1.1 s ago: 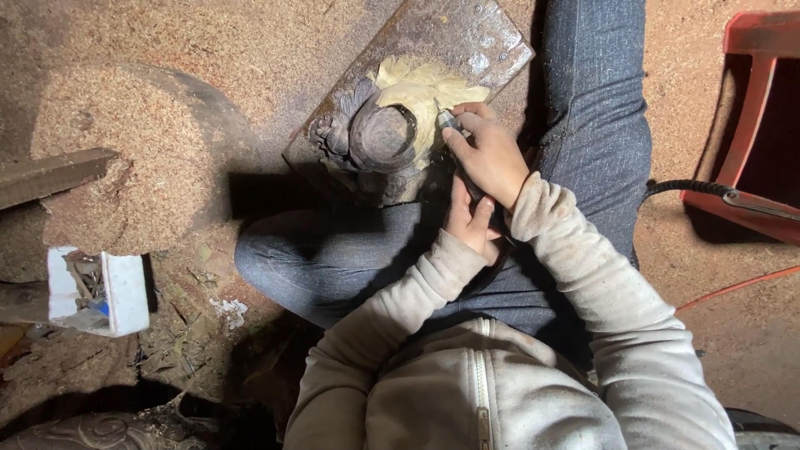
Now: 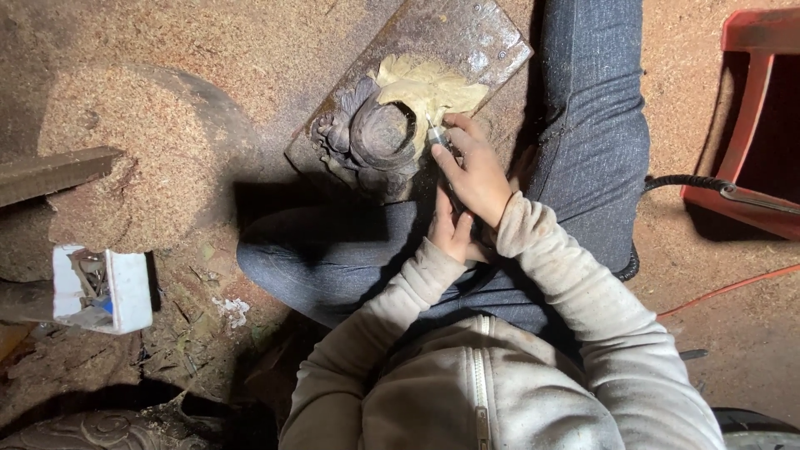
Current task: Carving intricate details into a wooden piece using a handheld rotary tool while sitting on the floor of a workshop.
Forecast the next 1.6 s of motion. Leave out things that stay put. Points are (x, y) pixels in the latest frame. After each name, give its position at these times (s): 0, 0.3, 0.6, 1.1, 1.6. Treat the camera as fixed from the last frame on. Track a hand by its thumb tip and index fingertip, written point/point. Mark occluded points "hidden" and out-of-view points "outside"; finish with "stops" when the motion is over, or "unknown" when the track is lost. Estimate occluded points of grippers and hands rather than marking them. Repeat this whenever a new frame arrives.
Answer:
right hand: (433, 151)/(439, 146) (439, 150)/(446, 151) (436, 148)/(444, 148) (447, 140)/(451, 140) (442, 136)/(442, 159)

